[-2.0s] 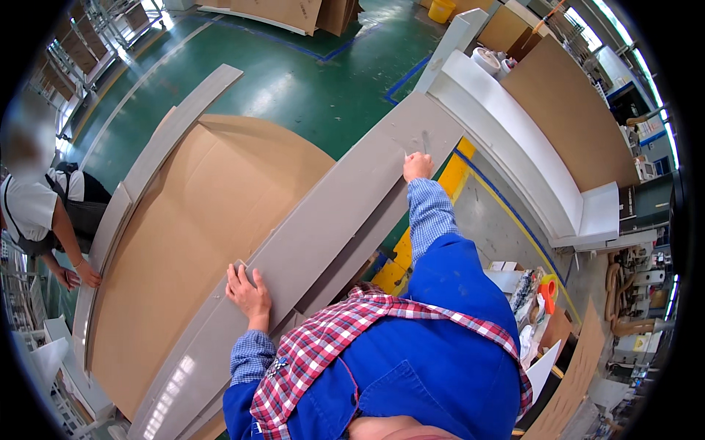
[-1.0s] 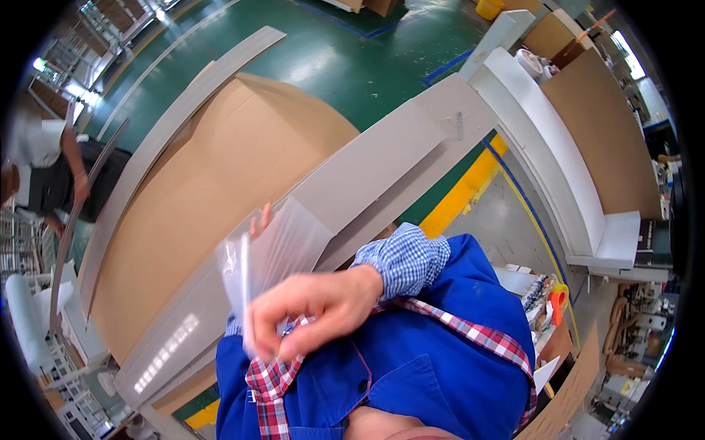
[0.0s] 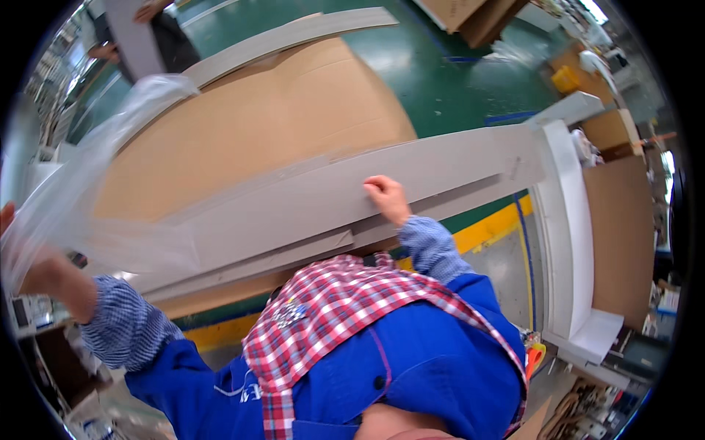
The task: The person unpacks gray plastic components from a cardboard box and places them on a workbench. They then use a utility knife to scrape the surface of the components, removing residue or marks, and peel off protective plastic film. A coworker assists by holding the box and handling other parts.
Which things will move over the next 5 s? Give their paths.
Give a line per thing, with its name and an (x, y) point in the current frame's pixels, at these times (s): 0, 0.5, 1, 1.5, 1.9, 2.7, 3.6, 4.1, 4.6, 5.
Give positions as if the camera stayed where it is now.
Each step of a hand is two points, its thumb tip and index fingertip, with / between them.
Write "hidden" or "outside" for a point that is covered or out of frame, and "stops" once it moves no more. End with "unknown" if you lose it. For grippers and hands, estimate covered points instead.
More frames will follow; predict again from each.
clear protective plastic film: (83, 181) (264, 199) (241, 218) (234, 222) (226, 224) (229, 221) (229, 222) (230, 219) (225, 217) (236, 206)
right hand: (367, 186)/(366, 183) (381, 160)/(380, 160) (373, 174)/(370, 174) (391, 170)/(391, 171) (403, 168)/(403, 169) (468, 152)/(468, 151) (464, 149)/(467, 148) (470, 147)/(469, 148) (417, 203)/(431, 173) (447, 162)/(466, 147)

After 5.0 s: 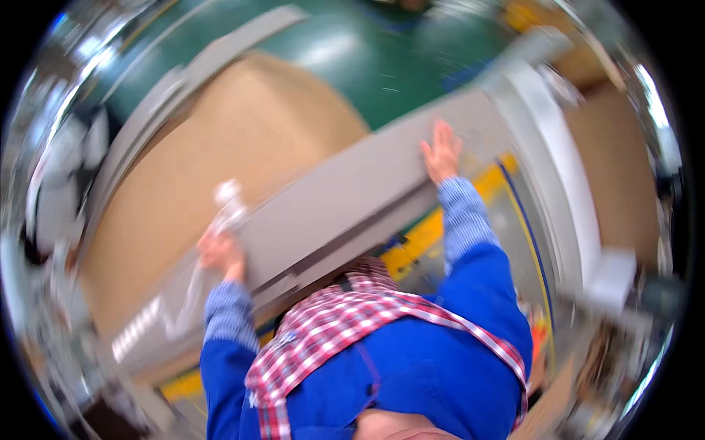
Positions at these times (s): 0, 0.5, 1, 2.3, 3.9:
clear protective plastic film: (218, 231) (197, 245) (148, 245) (105, 313) hidden
left hand: (222, 229)/(213, 230) (224, 218)/(200, 210) (163, 267)/(163, 262) (112, 302)/(106, 299) unknown
right hand: (422, 143)/(440, 124) (264, 218)/(269, 176) (175, 260)/(164, 236) (119, 320)/(102, 286) (114, 281)/(115, 269)

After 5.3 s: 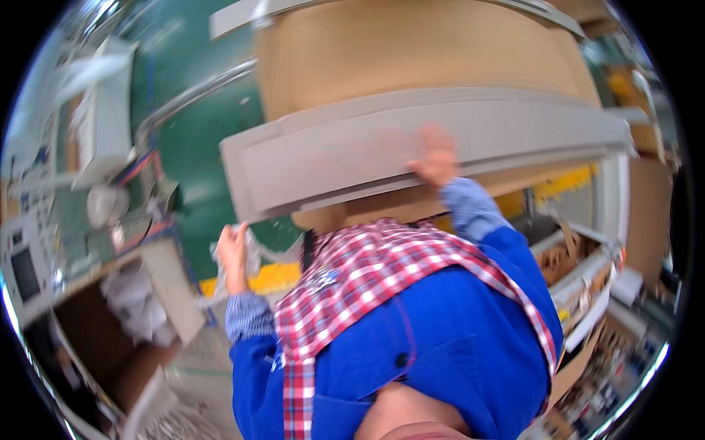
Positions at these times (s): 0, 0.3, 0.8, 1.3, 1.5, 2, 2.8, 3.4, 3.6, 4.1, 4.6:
long gray panel: (463, 137) (463, 137) (458, 127) (466, 141) (464, 149) (435, 125) (409, 58) (456, 30) stops
clear protective plastic film: (245, 255) (218, 249) (214, 230) (202, 242) (197, 247) (202, 256) (176, 205) (220, 244) (206, 216) (422, 245) (552, 315)
left hand: (242, 225)/(234, 240) (246, 208)/(235, 215) (245, 172)/(232, 189) (219, 199)/(222, 209) (211, 222)/(217, 233) (211, 221)/(216, 240) (176, 159)/(181, 176) (208, 243)/(203, 243) (191, 232)/(189, 206) (396, 210)/(416, 196) (520, 272)/(528, 268)
right hand: (418, 157)/(431, 128) (534, 179)/(541, 188) (499, 141)/(494, 143) (512, 149)/(503, 142) (510, 154)/(503, 149) (503, 110)/(496, 105) (403, 62)/(401, 61) (350, 73)/(337, 54) (292, 229)/(265, 209) (442, 267)/(468, 194) (547, 331)/(554, 334)

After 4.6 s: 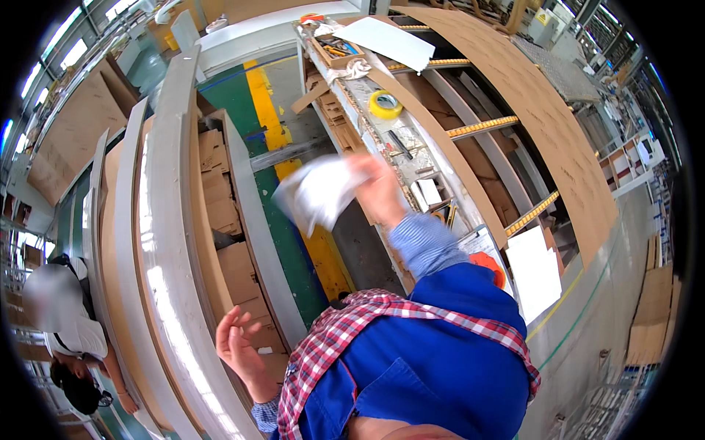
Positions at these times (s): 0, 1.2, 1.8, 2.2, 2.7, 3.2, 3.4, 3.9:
flat metal scraper blade: hidden hidden (185, 58) (193, 66) (195, 64) (198, 86) (195, 107) (182, 113)
left hand: (234, 328)/(232, 312) (121, 44)/(125, 42) (188, 72)/(187, 73) (200, 136)/(200, 140) (160, 180)/(149, 191) (160, 176)/(148, 194) (162, 183)/(149, 196) (169, 225)/(160, 234)
right hand: (348, 181)/(349, 169) (394, 70)/(398, 64) (197, 63)/(200, 61) (195, 70)/(200, 66) (196, 67)/(197, 66) (209, 88)/(207, 91) (206, 108)/(204, 110) (193, 115)/(189, 114)

